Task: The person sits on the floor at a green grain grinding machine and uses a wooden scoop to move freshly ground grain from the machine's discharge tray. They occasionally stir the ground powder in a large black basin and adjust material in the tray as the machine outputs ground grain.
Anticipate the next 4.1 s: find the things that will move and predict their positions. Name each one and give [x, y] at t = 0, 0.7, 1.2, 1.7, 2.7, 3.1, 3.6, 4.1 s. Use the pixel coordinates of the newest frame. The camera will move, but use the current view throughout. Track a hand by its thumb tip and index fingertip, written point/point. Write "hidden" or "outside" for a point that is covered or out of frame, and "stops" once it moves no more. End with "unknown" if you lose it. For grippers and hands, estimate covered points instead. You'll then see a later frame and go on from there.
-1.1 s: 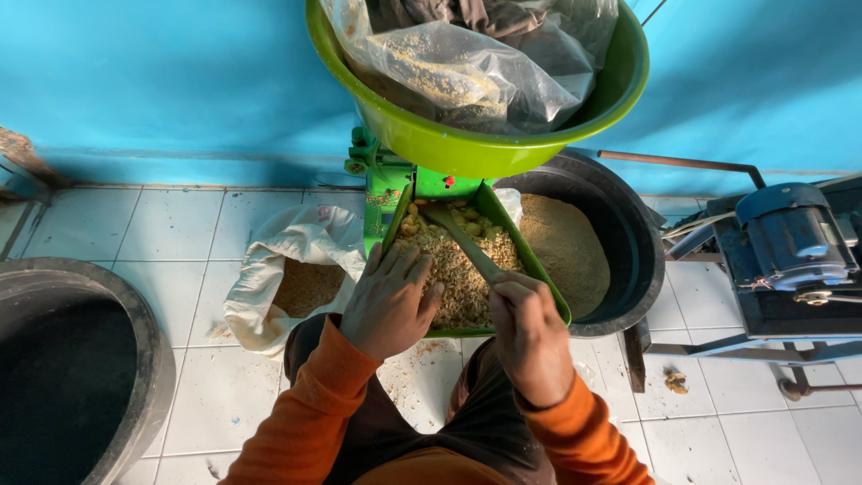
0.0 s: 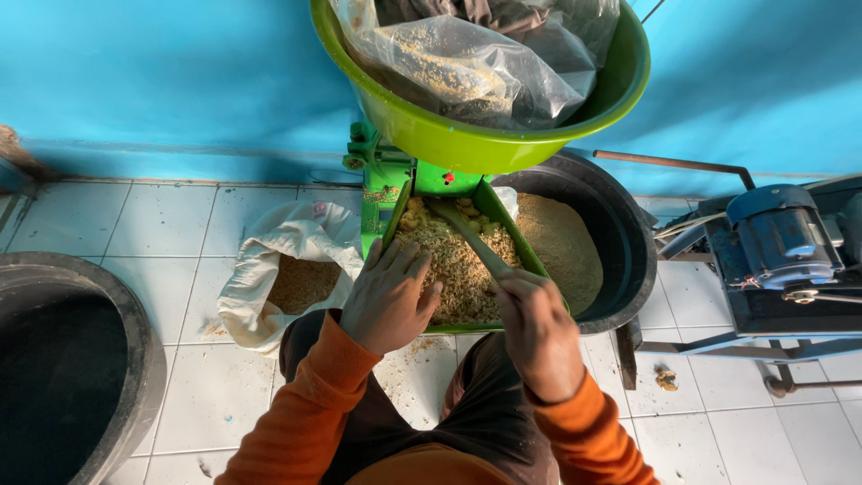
wooden scoop stick: [477, 245] [506, 227] [487, 240] [477, 244] [505, 235] [491, 242] [514, 236] [494, 244]
left hand: [436, 285]/[427, 254] [435, 285]/[427, 254] [435, 286]/[426, 254] [435, 286]/[424, 255] [434, 286]/[425, 254] [433, 285]/[425, 254] [425, 271]/[418, 248] [412, 215]/[405, 216]
right hand: [499, 287]/[507, 283] [543, 257]/[551, 251] [500, 285]/[505, 274] [500, 284]/[506, 280] [533, 267]/[539, 266] [503, 286]/[507, 275] [561, 263]/[562, 246] [525, 275]/[532, 264]

